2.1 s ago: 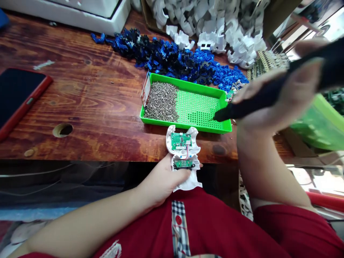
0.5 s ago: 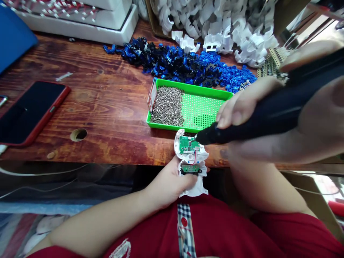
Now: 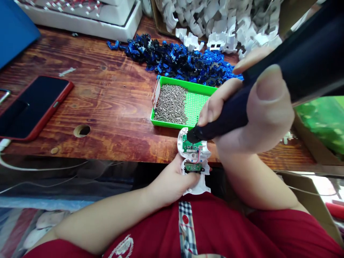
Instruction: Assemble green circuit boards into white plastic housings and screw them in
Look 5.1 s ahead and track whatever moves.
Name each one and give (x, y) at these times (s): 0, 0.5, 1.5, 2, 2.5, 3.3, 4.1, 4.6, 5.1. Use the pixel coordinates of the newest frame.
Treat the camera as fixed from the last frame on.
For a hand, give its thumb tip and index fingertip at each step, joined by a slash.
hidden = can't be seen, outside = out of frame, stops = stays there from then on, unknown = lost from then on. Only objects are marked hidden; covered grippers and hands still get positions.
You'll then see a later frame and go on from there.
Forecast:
black electric screwdriver: hidden hidden (310, 43) (301, 68) hidden hidden (318, 38) (305, 39) (308, 112)
left hand: (206, 178)/(203, 157) (207, 178)/(200, 154) (205, 182)/(204, 159) (207, 178)/(204, 155) (206, 179)/(206, 161) (205, 178)/(206, 153) (203, 178)/(208, 162) (204, 178)/(207, 159) (204, 180)/(209, 162)

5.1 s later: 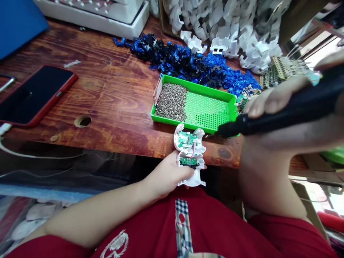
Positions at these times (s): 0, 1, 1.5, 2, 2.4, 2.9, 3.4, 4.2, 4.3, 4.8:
black electric screwdriver: (293, 111) hidden (305, 142) (327, 129) stops
white plastic housing with fitted boards: (190, 156) (191, 156) (197, 164) (205, 169) (209, 170) (208, 167) (209, 167) (210, 172) (213, 174) (204, 170)
left hand: (198, 176)/(204, 159) (206, 170)/(205, 147) (204, 180)/(206, 162) (209, 188)/(215, 173) (209, 190)/(216, 165) (206, 188)/(214, 170) (203, 189)/(210, 173) (196, 187)/(213, 165) (197, 186)/(215, 166) (196, 189)/(207, 166)

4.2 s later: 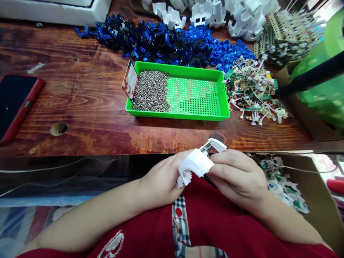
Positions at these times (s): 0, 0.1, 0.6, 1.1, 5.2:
white plastic housing with fitted boards: (198, 162) (201, 164) (194, 160) (202, 168) hidden
left hand: (186, 179)/(201, 154) (187, 178)/(203, 155) (187, 180)/(196, 156) (183, 181)/(202, 160) (200, 16)/(198, 9)
right hand: (210, 172)/(204, 171) (211, 171)/(205, 172) (217, 169)/(231, 145) (198, 182)/(203, 159) outside

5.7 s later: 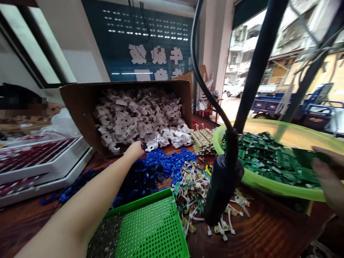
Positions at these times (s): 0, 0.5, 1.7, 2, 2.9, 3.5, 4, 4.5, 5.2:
white plastic housing: (141, 147) (117, 196) outside hidden hidden hidden hidden hidden hidden
green circuit board: (278, 187) outside outside hidden outside outside outside outside outside
left hand: (147, 147)/(145, 144) (105, 248)/(121, 229) outside outside outside outside outside outside outside

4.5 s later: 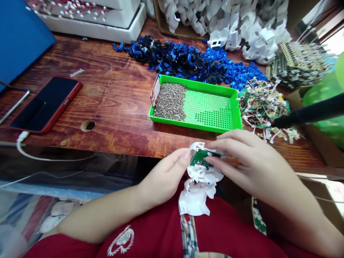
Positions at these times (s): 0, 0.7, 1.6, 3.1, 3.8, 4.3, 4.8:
white plastic housing: (198, 181) (194, 175) (191, 169) (170, 157) (179, 159) (183, 160) (183, 159)
green circuit board: (203, 157) (197, 157) (193, 154) (174, 139) (179, 140) (183, 141) (182, 141)
left hand: (190, 152)/(202, 151) (187, 152)/(199, 148) (194, 161)/(190, 145) (169, 153)/(173, 139) (173, 179)/(177, 139) (179, 187)/(183, 140) (190, 176)/(182, 141)
right hand: (215, 161)/(210, 151) (208, 157)/(203, 152) (204, 162)/(204, 156) (222, 68)/(228, 65) (185, 178)/(177, 173) (189, 174)/(184, 166) (208, 169)/(205, 155)

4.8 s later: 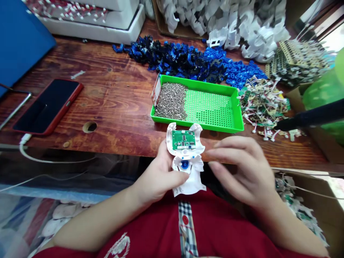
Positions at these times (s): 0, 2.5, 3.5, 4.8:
white plastic housing: (185, 158) (211, 104) stops
green circuit board: (184, 140) (211, 95) stops
small blue plastic button: (184, 165) (208, 111) stops
narrow circuit board with wire connector: hidden (258, 127) (268, 125) (209, 152)
right hand: (211, 167)/(208, 153) (254, 135)/(252, 130) (264, 137)/(272, 128) (218, 163)/(218, 159)

